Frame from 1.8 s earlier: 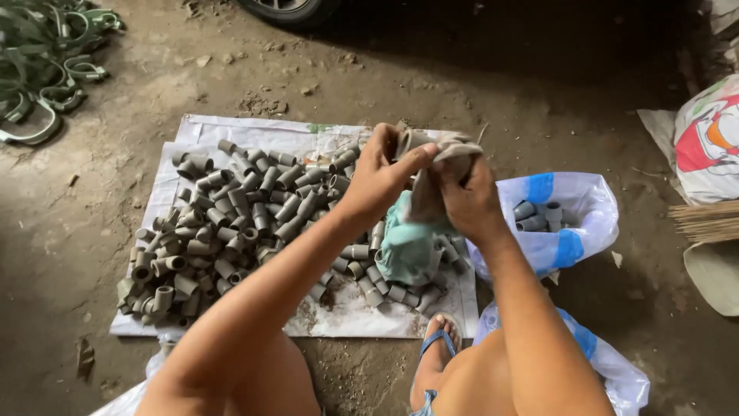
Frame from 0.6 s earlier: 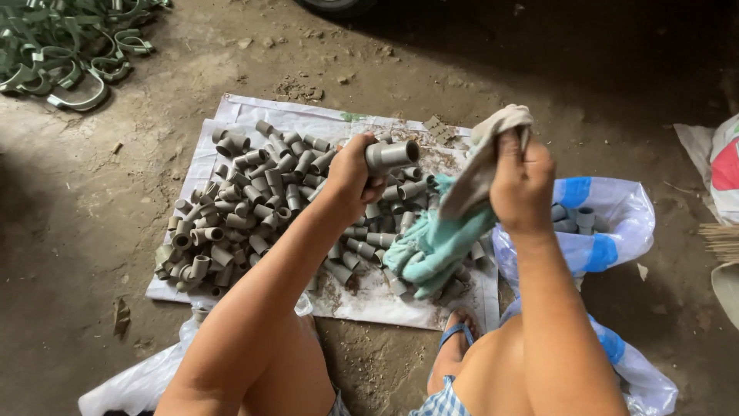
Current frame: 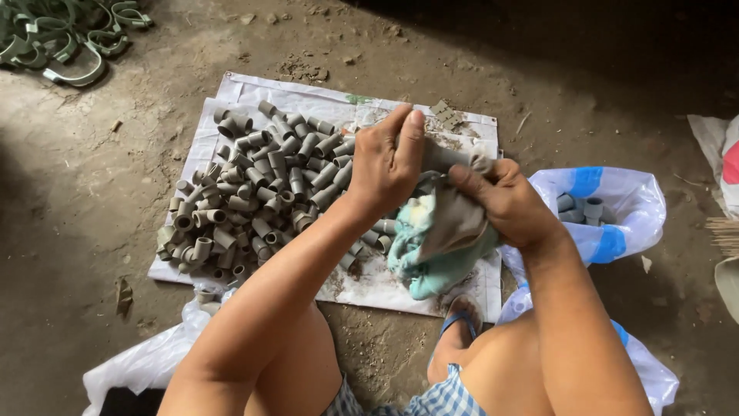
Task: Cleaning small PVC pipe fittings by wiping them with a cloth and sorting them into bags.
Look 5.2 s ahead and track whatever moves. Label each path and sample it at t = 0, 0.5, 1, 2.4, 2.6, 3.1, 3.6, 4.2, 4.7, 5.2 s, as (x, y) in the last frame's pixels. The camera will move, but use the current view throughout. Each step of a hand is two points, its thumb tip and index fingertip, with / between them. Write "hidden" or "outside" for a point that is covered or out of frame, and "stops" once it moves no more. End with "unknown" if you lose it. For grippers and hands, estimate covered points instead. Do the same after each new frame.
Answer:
gray PVC reducer fitting: (435, 157) (393, 129) (418, 146) (383, 120) (384, 129) (418, 157) (419, 135) (429, 147) (438, 158) (440, 162)
teal and beige rag: (443, 233) (454, 213) (435, 204) (490, 193) (467, 173) (430, 203) (413, 209) (450, 185) (478, 185) (438, 222)
left hand: (415, 116)/(417, 145) (380, 108)/(385, 130) (404, 118)/(410, 141) (369, 100)/(376, 126) (374, 97)/(381, 121) (410, 118)/(416, 137) (431, 121)/(429, 133) (439, 136)/(467, 172) (432, 124)/(446, 177) (464, 182)/(453, 146)
right hand: (437, 174)/(436, 188) (499, 140)/(500, 155) (448, 167)/(450, 161) (516, 142)/(542, 127) (495, 159)/(505, 147) (445, 167)/(442, 170) (448, 153)/(428, 144) (470, 154)/(468, 157) (539, 104)/(500, 102) (457, 142)/(472, 109)

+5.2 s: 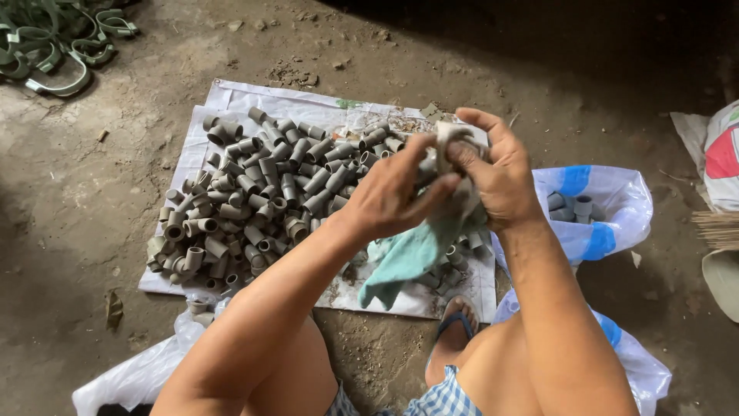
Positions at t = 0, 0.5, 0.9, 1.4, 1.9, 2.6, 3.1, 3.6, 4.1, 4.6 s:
gray PVC reducer fitting: (430, 165) hidden hidden hidden (426, 150) (417, 148) (432, 139) (448, 171) (410, 130) (439, 151)
teal and beige rag: (430, 225) (419, 215) (417, 211) (427, 215) (435, 215) (437, 198) (434, 210) (439, 220) (461, 202) (423, 232)
left hand: (454, 185)/(441, 150) (395, 124)/(406, 156) (389, 129)/(399, 155) (429, 153)/(414, 161) (436, 159)/(437, 140) (424, 136)/(430, 141) (431, 153)/(429, 133) (453, 186)/(460, 153) (383, 112)/(389, 124) (421, 127)/(422, 145)
right hand: (445, 145)/(460, 112) (430, 160)/(453, 126) (419, 172)/(441, 126) (453, 143)/(450, 131) (464, 149)/(464, 123) (460, 145)/(487, 98) (449, 147)/(470, 119) (461, 140)/(499, 128) (535, 136)/(564, 87) (432, 203)/(496, 94)

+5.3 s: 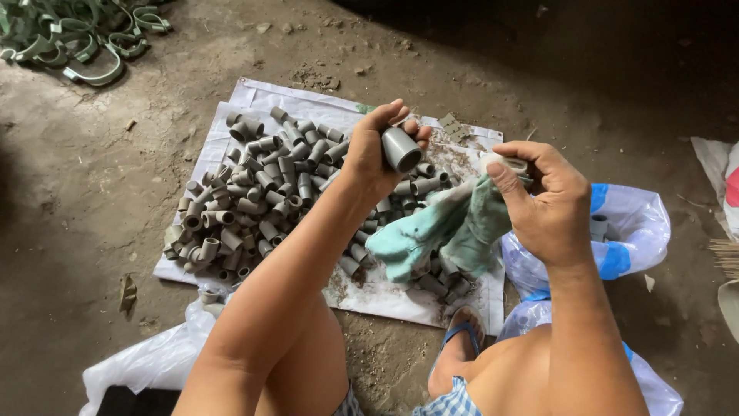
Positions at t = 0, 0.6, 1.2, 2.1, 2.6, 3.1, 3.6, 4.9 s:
gray PVC reducer fitting: (400, 149) (432, 171) (415, 157) (427, 159) (447, 151) (437, 167) (458, 180) (450, 185)
teal and beige rag: (450, 223) (426, 250) (440, 228) (431, 231) (440, 229) (450, 241) (425, 243) (414, 257)
left hand: (400, 103)/(405, 113) (446, 123)/(446, 137) (418, 114)/(414, 122) (424, 114)/(452, 125) (463, 131)/(455, 156) (441, 135)/(432, 150) (468, 145)/(456, 163) (442, 140)/(457, 120)
right hand: (489, 165)/(502, 149) (455, 203)/(451, 148) (467, 202)/(503, 116) (437, 188)/(474, 117) (448, 171)/(503, 133) (525, 198)/(513, 166) (474, 188)/(488, 146) (450, 168)/(451, 189)

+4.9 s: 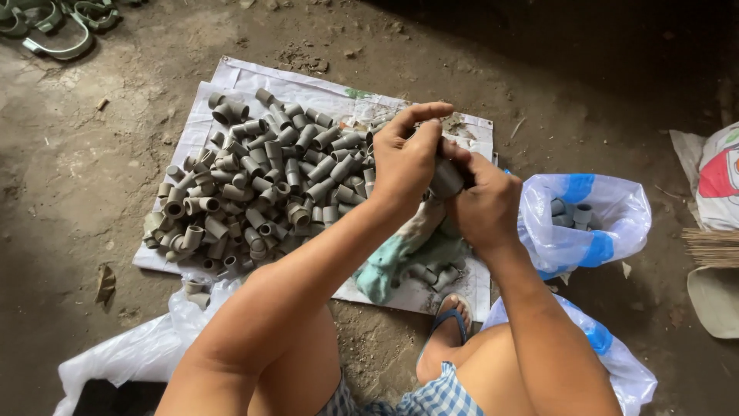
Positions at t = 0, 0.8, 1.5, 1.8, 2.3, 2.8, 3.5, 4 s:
gray PVC reducer fitting: (445, 173) (452, 153) (449, 150) (411, 116) (428, 142) (448, 171) (460, 179) (452, 173)
teal and beige rag: (406, 246) (404, 239) (411, 250) (436, 220) (462, 215) (481, 228) (435, 246) (425, 246)
left hand: (438, 126)/(454, 105) (476, 128)/(476, 94) (468, 135)/(466, 161) (438, 116)/(428, 115) (464, 209)/(453, 206) (457, 172)/(457, 167) (436, 183)/(450, 169) (432, 181)/(442, 162)
right hand: (445, 155)/(445, 177) (454, 176)/(466, 178) (462, 184)/(460, 171) (485, 166)/(467, 141) (468, 159)/(475, 169) (532, 168)/(541, 144) (451, 194)/(450, 207) (447, 184)/(446, 187)

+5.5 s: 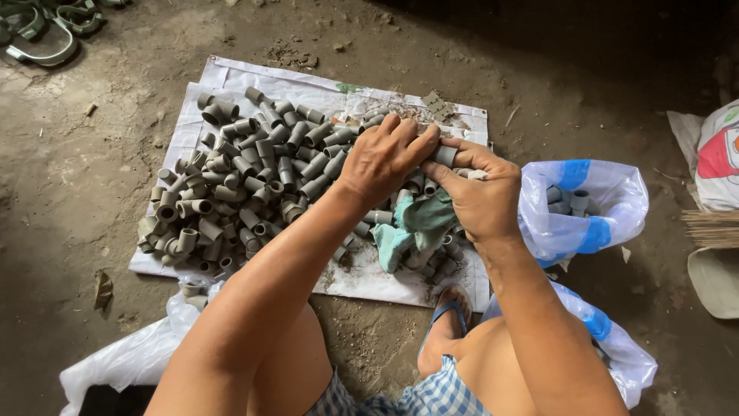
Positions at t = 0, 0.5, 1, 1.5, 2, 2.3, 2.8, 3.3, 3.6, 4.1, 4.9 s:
gray PVC reducer fitting: (440, 155) (415, 150) (447, 199) (400, 122) (410, 139) (388, 109) (414, 136) (416, 128) (404, 119) (400, 118) (419, 128)
teal and beige rag: (418, 222) (441, 220) (460, 219) (417, 203) (437, 198) (449, 183) (486, 175) (445, 201) (441, 187) (464, 193) (433, 217)
left hand: (416, 141)/(441, 125) (436, 161)/(431, 148) (446, 208)/(460, 195) (432, 159)/(430, 144) (440, 192)/(427, 158) (423, 145)/(417, 126) (430, 163)/(420, 149) (443, 155)/(430, 148) (420, 145)/(414, 138) (425, 138)/(410, 127) (428, 163)/(430, 155)
right hand: (423, 160)/(438, 159) (479, 133)/(498, 163) (514, 126)/(508, 156) (450, 191)/(461, 141) (498, 136)/(475, 154) (511, 129)/(496, 150) (548, 141)/(516, 115) (509, 155)/(479, 185) (530, 133)/(521, 173) (549, 123)/(503, 140) (467, 197)/(469, 179)

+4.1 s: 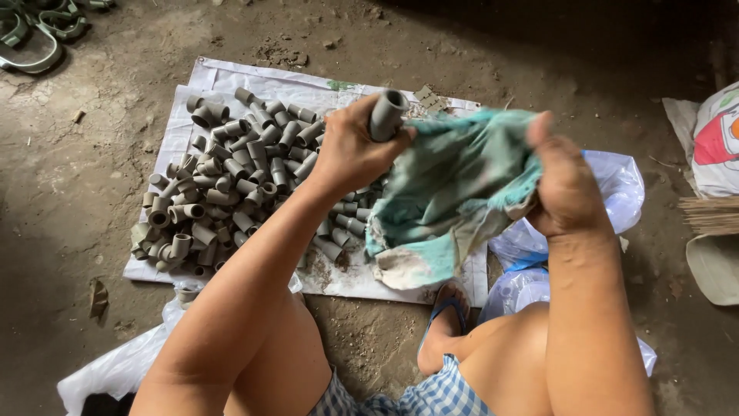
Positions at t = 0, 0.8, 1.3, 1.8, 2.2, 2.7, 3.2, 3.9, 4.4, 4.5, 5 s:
gray PVC reducer fitting: (387, 116) (405, 126) (384, 111) (410, 146) (417, 153) (419, 154) (426, 159) (435, 179) (414, 171) (413, 185) (425, 154)
teal and beige rag: (454, 191) (423, 215) (440, 193) (461, 172) (457, 185) (470, 195) (474, 187) (446, 198) (433, 197) (425, 205) (420, 198)
left hand: (413, 135)/(398, 125) (416, 161)/(418, 153) (399, 145)/(401, 132) (412, 164)/(413, 151) (407, 169)/(405, 157) (409, 170)/(408, 156) (414, 169)/(418, 159) (436, 199)/(432, 166) (425, 196)/(416, 182) (418, 207)/(416, 195) (403, 110)/(413, 136)
right hand: (538, 117)/(491, 135) (458, 194)/(459, 176) (486, 150)/(473, 158) (518, 126)/(491, 162) (519, 129)/(499, 146) (558, 120)/(573, 183) (501, 151)/(489, 135) (442, 167)/(457, 162) (421, 177)/(431, 169) (426, 194)/(434, 182) (425, 165)/(439, 155)

